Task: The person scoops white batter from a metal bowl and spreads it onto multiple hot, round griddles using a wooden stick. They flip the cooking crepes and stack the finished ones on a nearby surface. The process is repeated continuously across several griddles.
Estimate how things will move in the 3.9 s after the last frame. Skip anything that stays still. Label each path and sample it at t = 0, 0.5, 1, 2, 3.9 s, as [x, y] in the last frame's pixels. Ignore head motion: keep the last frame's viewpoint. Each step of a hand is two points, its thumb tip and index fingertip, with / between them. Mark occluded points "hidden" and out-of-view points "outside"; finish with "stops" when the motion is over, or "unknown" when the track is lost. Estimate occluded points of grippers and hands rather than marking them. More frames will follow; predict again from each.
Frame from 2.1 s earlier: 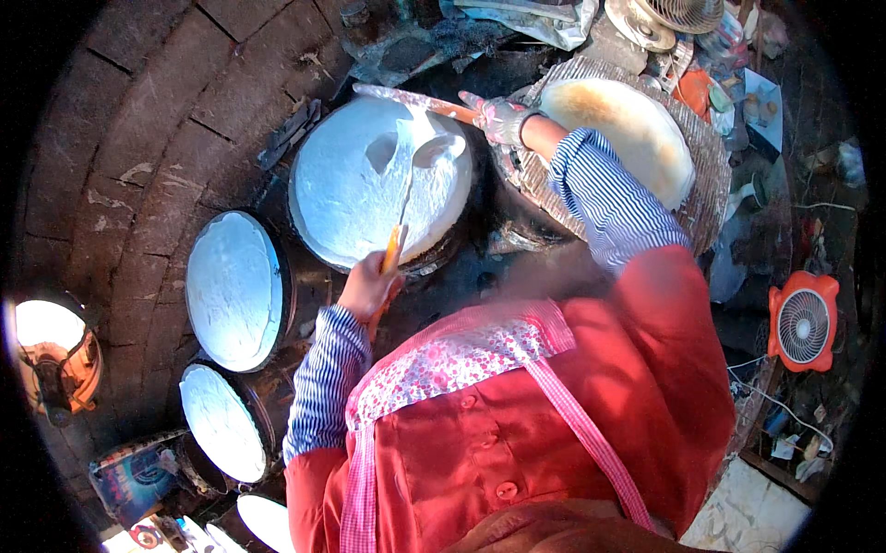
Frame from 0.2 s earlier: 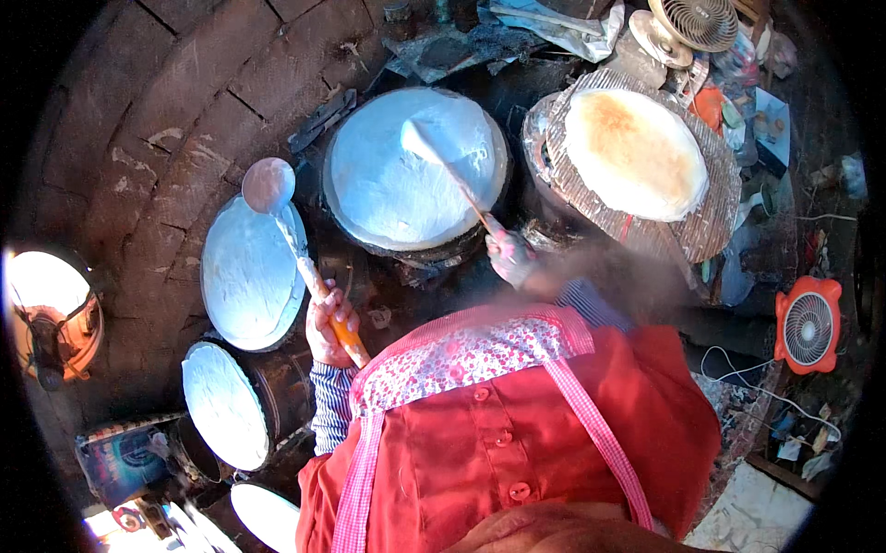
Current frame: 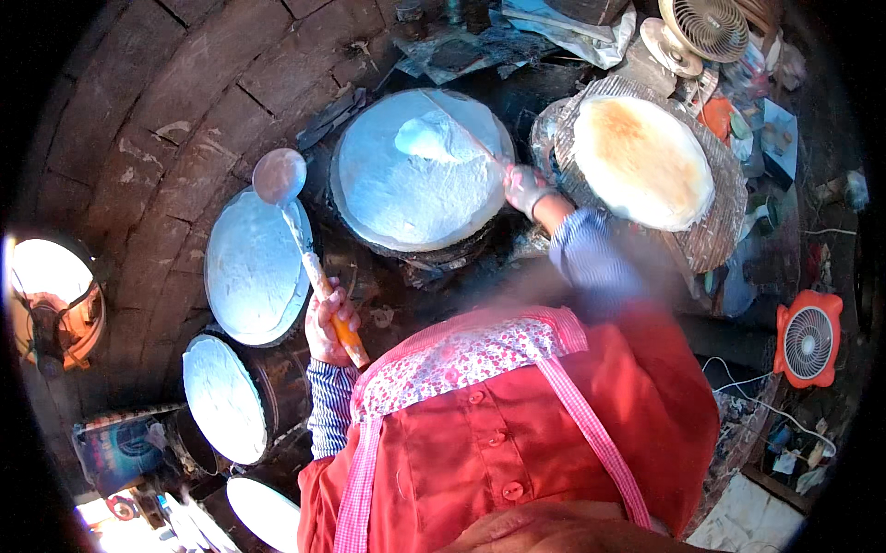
metal ladle with orange handle: [307, 253] [358, 211] [372, 225] [237, 376] [416, 550]
flat wooden spreading stick: [478, 142] [478, 186] [416, 218] [434, 205] [245, 334]
left hand: [336, 296]/[334, 282] [373, 252]/[368, 243] [379, 259]/[389, 256] [251, 430]/[256, 400] [417, 550]/[414, 546]
right hand: [505, 185]/[497, 173] [514, 229]/[515, 233] [417, 238]/[411, 227] [477, 225]/[467, 205] [275, 309]/[266, 296]

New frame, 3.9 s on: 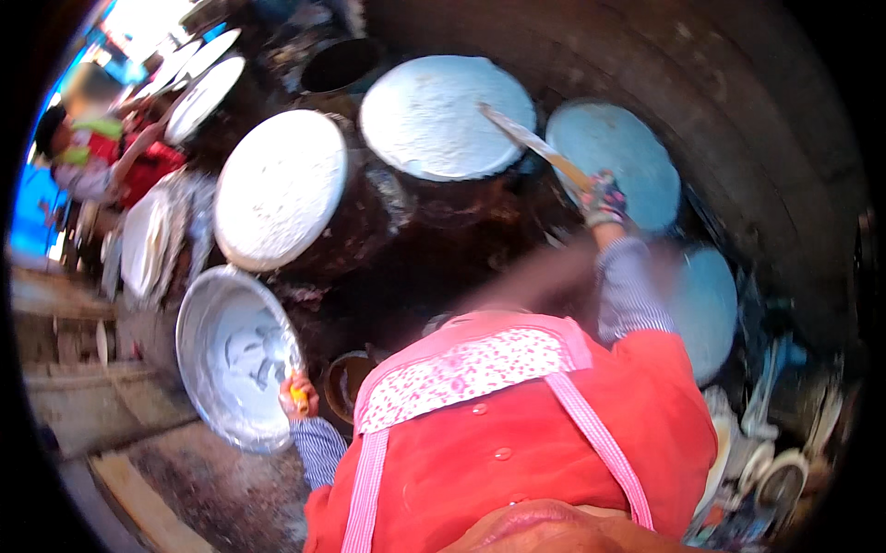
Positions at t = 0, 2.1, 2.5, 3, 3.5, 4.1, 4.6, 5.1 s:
metal ladle with orange handle: [287, 375] hidden hidden [287, 375] [248, 409] [262, 428] [289, 393] [295, 401]
flat wooden spreading stick: [543, 149] hidden [720, 511] [641, 313] [408, 283] [257, 310] [255, 320] [256, 310]
thin round white crepe: [616, 163] [718, 462] [709, 463] [709, 463] hidden hidden hidden hidden
left hand: [287, 376]/[291, 371] [376, 294]/[385, 298] [359, 294]/[370, 300] [292, 370]/[300, 374] [266, 429]/[264, 431] [291, 444]/[287, 445] [310, 415]/[312, 416] [314, 418]/[316, 421]
right hand: [583, 191]/[591, 179] [702, 490]/[700, 490] [695, 502]/[689, 512] [648, 367]/[655, 350] [475, 312]/[459, 292] [291, 275]/[273, 276] [256, 289]/[258, 286] [247, 272]/[252, 268]

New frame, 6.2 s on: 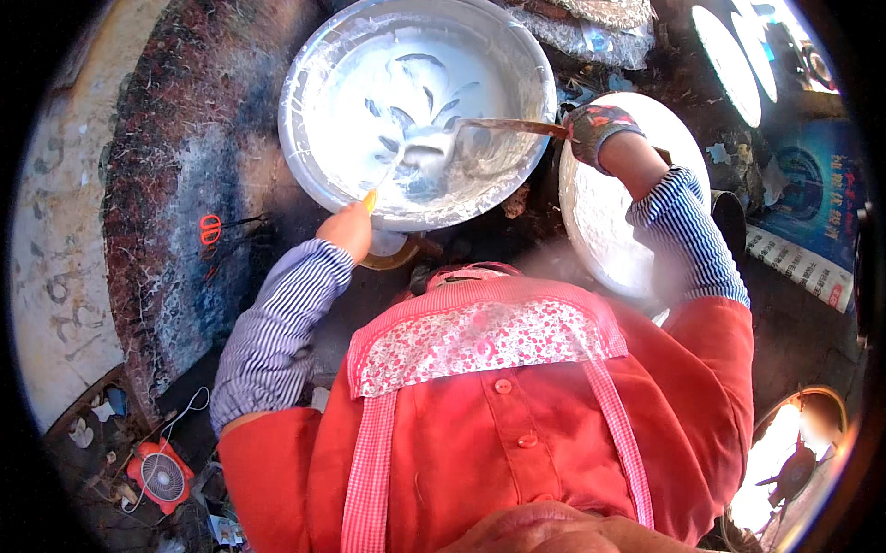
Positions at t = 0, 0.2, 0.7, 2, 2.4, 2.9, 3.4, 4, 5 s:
metal ladle with orange handle: [385, 178] [358, 194] hidden [400, 209] [387, 201] [353, 212] [395, 210] [371, 201] [370, 206]
flat wooden spreading stick: [515, 126] [510, 126] hidden [514, 144] [559, 154] [524, 147] [538, 202] hidden [561, 155]
left hand: [358, 221]/[352, 218] [350, 245]/[342, 239] [361, 229]/[359, 202] [377, 227]/[395, 235] [368, 216]/[385, 225] [314, 237]/[336, 248] [372, 223]/[385, 234] [348, 213]/[366, 226] [348, 214]/[364, 227]
right hand: [584, 139]/[583, 139] [565, 140]/[568, 140] [552, 135]/[559, 131] [543, 155]/[548, 148] [676, 254]/[658, 209] [557, 190]/[552, 182] [571, 214]/[573, 202] [621, 241]/[620, 231] [607, 210]/[609, 161]

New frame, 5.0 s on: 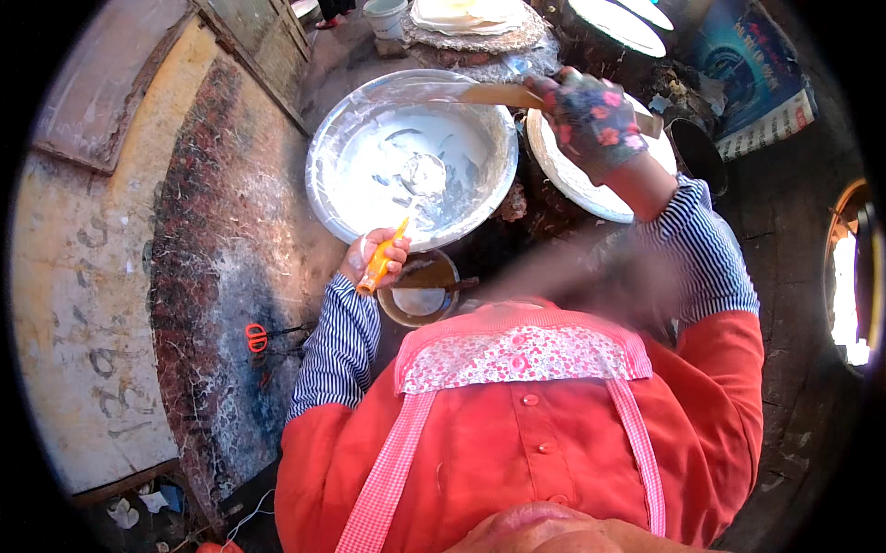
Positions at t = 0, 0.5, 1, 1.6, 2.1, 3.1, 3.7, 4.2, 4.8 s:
metal ladle with orange handle: [407, 218] [382, 209] [394, 236] [392, 240] [387, 242] [674, 314] [705, 462] [722, 428] [720, 425]
flat wooden spreading stick: [509, 95] [492, 207] [499, 195] [487, 194] [511, 212] [692, 466] [640, 544] [662, 508] [663, 480]
left hand: [391, 229]/[407, 238] [364, 225]/[382, 230] [378, 249]/[390, 255] [378, 255]/[392, 259] [364, 261]/[383, 265] [644, 313]/[641, 326] [698, 462]/[693, 458] [715, 403]/[723, 406] [707, 400]/[717, 401]
right hand: [553, 111]/[536, 85] [533, 236]/[529, 234] [551, 219]/[552, 213] [553, 201]/[542, 202] [567, 231]/[561, 232] [650, 484]/[655, 466] [600, 539]/[611, 537] [630, 511]/[635, 510] [641, 475]/[639, 476]

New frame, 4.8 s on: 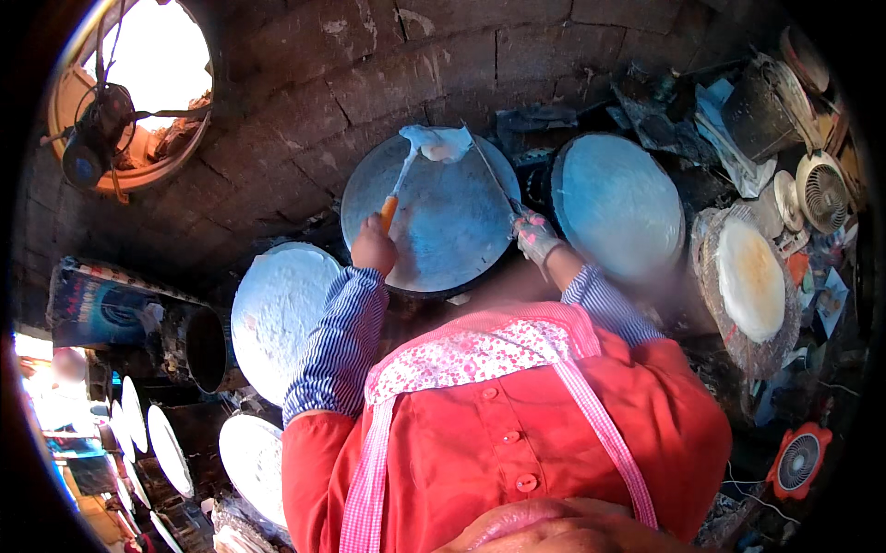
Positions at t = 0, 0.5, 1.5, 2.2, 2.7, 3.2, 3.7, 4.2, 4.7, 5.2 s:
metal ladle with orange handle: [397, 187] [366, 199] [361, 222] [270, 345] [286, 438] [319, 516] [338, 528] outside outside outside
flat wooden spreading stick: [500, 185] [467, 179] [456, 178] [425, 186] [435, 212] [424, 205] [421, 200] [411, 205] [414, 220] [459, 183]
left hand: [385, 237]/[376, 217] [378, 246]/[362, 231] [364, 274]/[348, 258] [324, 357]/[311, 347] [319, 434]/[310, 426] [334, 504]/[332, 498] [346, 516]/[345, 513] outside outside outside
right hand: [511, 225]/[513, 220] [495, 219]/[493, 212] [487, 205]/[485, 196] [471, 201]/[465, 197] [489, 202]/[476, 197] [477, 186]/[467, 186] [470, 179]/[456, 174] [453, 164]/[450, 167] [445, 146]/[439, 153] [513, 148]/[508, 154]

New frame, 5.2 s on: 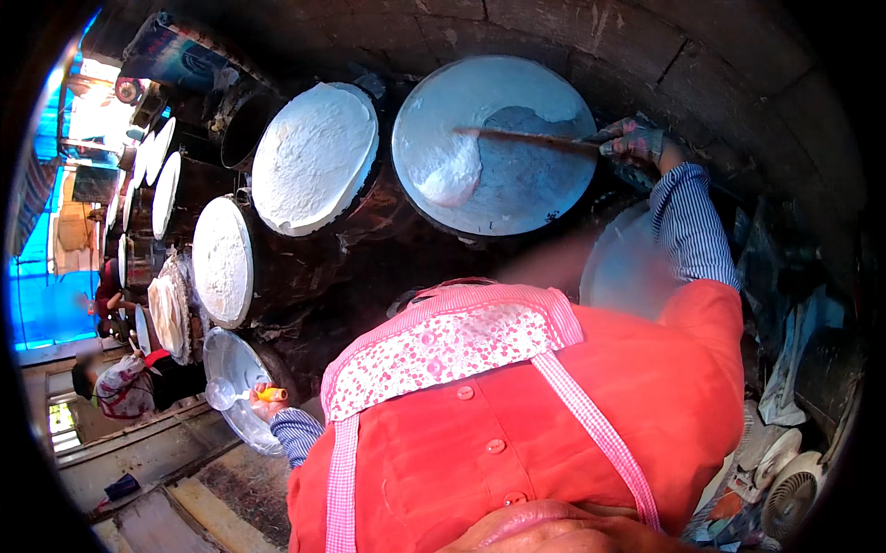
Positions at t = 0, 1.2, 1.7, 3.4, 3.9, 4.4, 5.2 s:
metal ladle with orange handle: [244, 395] [289, 233] [314, 224] [484, 128] [317, 187] [294, 199] [300, 194]
flat wooden spreading stick: [540, 141] [497, 246] [540, 236] [576, 199] [590, 172] [532, 158] [544, 207]
left hand: [248, 389]/[256, 390] [288, 276]/[303, 264] [311, 267]/[325, 256] [474, 155]/[480, 158] [310, 234]/[328, 224] [291, 242]/[308, 231] [295, 235]/[313, 224]
right hand: [615, 154]/[608, 155] [495, 298]/[488, 299] [533, 286]/[529, 278] [555, 253]/[562, 244] [575, 219]/[582, 211] [560, 214]/[563, 196] [544, 261]/[539, 265]

